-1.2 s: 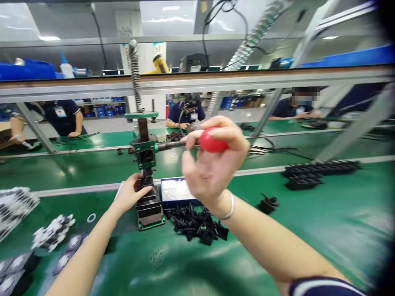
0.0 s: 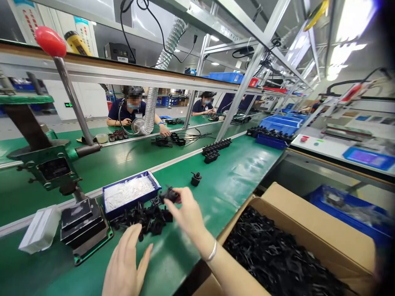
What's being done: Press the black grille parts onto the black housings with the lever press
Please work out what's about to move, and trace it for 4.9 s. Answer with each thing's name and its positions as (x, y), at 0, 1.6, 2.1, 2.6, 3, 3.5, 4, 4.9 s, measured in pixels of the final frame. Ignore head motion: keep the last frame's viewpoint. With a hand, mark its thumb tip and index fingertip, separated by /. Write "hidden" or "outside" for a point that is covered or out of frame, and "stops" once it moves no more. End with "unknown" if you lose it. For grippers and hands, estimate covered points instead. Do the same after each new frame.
black housing with spouted cover: (171, 197) (207, 161) (210, 157) hidden hidden hidden hidden hidden
black housing with spouted cover: (196, 179) (210, 159) (213, 156) hidden hidden hidden hidden hidden
black spouted cover: hidden hidden hidden hidden (166, 200) (165, 228) (134, 284) outside
right hand: (169, 201)/(173, 193) (202, 161)/(207, 160) (206, 158)/(211, 157) (190, 174)/(193, 170) (165, 201)/(165, 197) (158, 229)/(160, 228) (131, 288)/(126, 277) outside/(110, 295)

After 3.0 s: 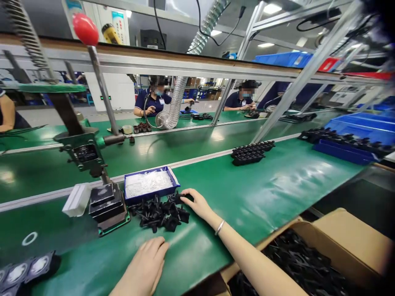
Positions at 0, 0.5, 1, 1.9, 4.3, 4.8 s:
black housing with white impeller: (42, 267) (42, 267) (46, 270) (120, 283) (104, 192) (103, 191)
black spouted cover: (184, 197) (179, 226) (144, 268) (124, 275) (106, 185) (105, 184)
left hand: (159, 257)/(170, 245) (84, 278)/(84, 253) (47, 274)/(59, 248) (129, 290)/(122, 257) (113, 192)/(105, 181) (113, 194)/(106, 182)
right hand: (182, 198)/(183, 194) (172, 224)/(175, 224) (141, 270)/(138, 258) (120, 282)/(123, 271) unknown

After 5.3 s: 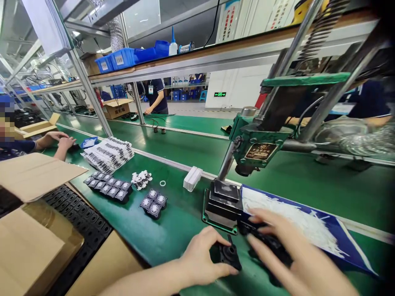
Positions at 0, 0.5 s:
left hand: (238, 281)/(227, 247) (230, 273)/(228, 247)
right hand: (258, 234)/(255, 212) (244, 277)/(243, 253)

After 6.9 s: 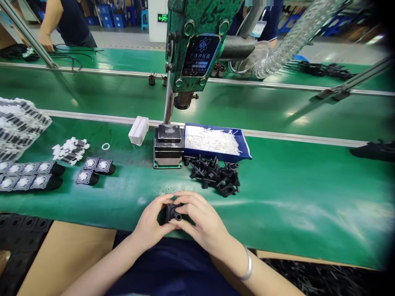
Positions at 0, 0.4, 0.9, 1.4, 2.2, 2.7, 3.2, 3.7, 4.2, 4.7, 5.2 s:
black housing with white impeller: (168, 214) (166, 214) (168, 213) (166, 213) (163, 145) (167, 127) (165, 126) (188, 175) (286, 168) (305, 177) (305, 177)
black spouted cover: (175, 214) (174, 214) (177, 212) (173, 212) (168, 138) (170, 118) (169, 119) (194, 171) (300, 166) (321, 174) (321, 174)
black housing with white impeller: (105, 167) (105, 167) (105, 167) (105, 167) (105, 167) (105, 167) (105, 167) (105, 167) (118, 172) (133, 178) (169, 197)
left hand: (176, 220)/(172, 197) (177, 221)/(173, 197) (180, 224)/(173, 197) (178, 222)/(172, 196) (172, 160)/(166, 143) (176, 128)/(170, 116) (175, 126)/(169, 116) (194, 179)/(190, 164) (129, 170)/(123, 151) (141, 183)/(140, 170) (172, 202)/(175, 188)
right hand: (173, 220)/(173, 215) (172, 220)/(173, 214) (179, 216)/(181, 210) (172, 220)/(173, 213) unknown

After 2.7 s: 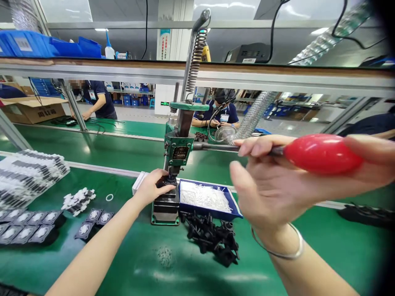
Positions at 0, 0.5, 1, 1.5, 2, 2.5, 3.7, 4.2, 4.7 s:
press lever with red knob: (256, 78) (290, 104) (228, 58) (228, 58) hidden hidden hidden hidden hidden
black housing with white impeller: (167, 184) (165, 184) (184, 230) (279, 234) (307, 246) stops
black spouted cover: (169, 178) (169, 179) (188, 226) (287, 232) (316, 242) stops
black housing with white impeller: (106, 219) (106, 219) (106, 219) (118, 225) (133, 232) (167, 261) (172, 283) (165, 281) (167, 285)
black spouted cover: hidden hidden hidden hidden hidden (194, 227) (187, 262) (173, 270) (173, 278)
left hand: (174, 186)/(170, 176) (173, 185)/(169, 176) (188, 235)/(183, 219) (130, 222)/(129, 202) (140, 239)/(140, 223) (169, 268)/(173, 249) outside/(171, 261) outside/(170, 262) outside/(173, 266)

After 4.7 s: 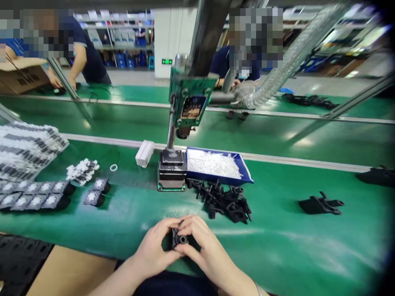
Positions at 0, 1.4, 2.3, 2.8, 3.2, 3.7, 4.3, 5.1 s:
black housing with white impeller: (175, 239) (171, 151) (222, 194) (312, 199) (344, 198) stops
black spouted cover: (181, 238) (174, 145) (225, 188) (320, 194) (357, 197) stops
black housing with white impeller: (93, 198) (93, 198) hidden hidden hidden hidden (141, 218) (177, 236)
black spouted cover: hidden hidden hidden hidden hidden (264, 204) (192, 230) (194, 228)
left hand: (181, 250)/(180, 225) (181, 152)/(174, 141) (220, 200)/(213, 177) (219, 230)/(230, 219) (219, 232)/(234, 225) (111, 194)/(107, 170) (147, 219)/(145, 200) (182, 251)/(177, 217)

